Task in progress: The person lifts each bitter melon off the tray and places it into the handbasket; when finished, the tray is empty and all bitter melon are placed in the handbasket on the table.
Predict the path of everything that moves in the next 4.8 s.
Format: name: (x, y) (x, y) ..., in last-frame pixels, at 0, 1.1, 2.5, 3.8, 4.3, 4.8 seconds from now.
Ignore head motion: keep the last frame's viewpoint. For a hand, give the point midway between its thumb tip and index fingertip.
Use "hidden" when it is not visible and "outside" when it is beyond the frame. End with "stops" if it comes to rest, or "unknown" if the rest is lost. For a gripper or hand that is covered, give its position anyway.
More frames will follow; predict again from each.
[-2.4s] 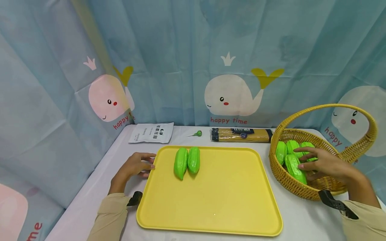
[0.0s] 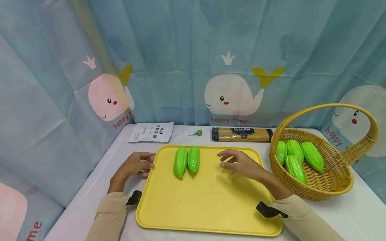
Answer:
green bitter melon: (194, 160) (194, 161) (214, 163) (289, 154) (306, 156) (312, 163)
right hand: (216, 161) (191, 148) (207, 150) (289, 140) (307, 141) (310, 150)

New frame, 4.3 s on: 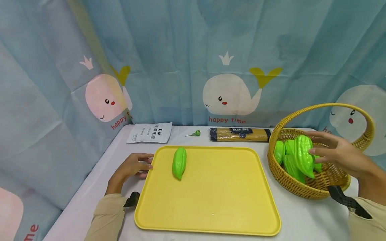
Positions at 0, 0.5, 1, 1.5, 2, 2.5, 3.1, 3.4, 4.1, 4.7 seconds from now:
green bitter melon: (304, 155) (309, 162) (311, 169) stops
right hand: (305, 140) (308, 149) (308, 157) (310, 156) (303, 141) (270, 147) (226, 158) (207, 157) (183, 153) (175, 156)

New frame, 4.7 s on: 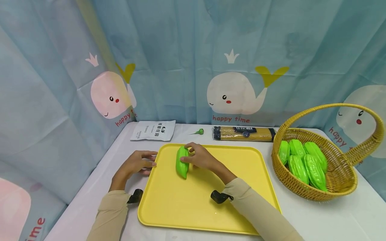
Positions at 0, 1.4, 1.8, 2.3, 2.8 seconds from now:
green bitter melon: (182, 162) (195, 165) (215, 164) (252, 163) (287, 157)
right hand: (178, 154) (186, 153) (207, 153) (243, 150) (282, 143)

